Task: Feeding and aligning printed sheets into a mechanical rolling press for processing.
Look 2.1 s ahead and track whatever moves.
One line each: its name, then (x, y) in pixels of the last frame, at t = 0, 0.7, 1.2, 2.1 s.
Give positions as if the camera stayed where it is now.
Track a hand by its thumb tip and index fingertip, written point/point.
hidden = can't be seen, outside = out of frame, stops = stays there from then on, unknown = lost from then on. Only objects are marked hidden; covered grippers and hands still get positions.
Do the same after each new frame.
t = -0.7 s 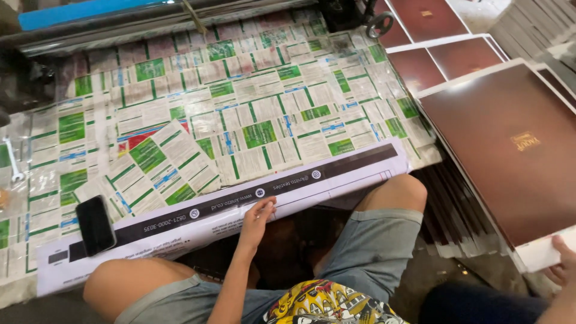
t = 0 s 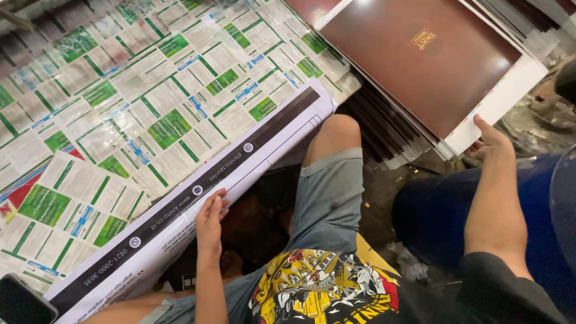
stack of maroon printed sheets: (432, 56) (429, 39) (445, 30) (141, 162)
left hand: (217, 198)/(224, 191) (209, 205)/(216, 197) (297, 96)/(334, 100) (150, 240)/(141, 225)
right hand: (476, 116)/(475, 125) (488, 94)/(479, 92) outside (262, 125)/(259, 116)

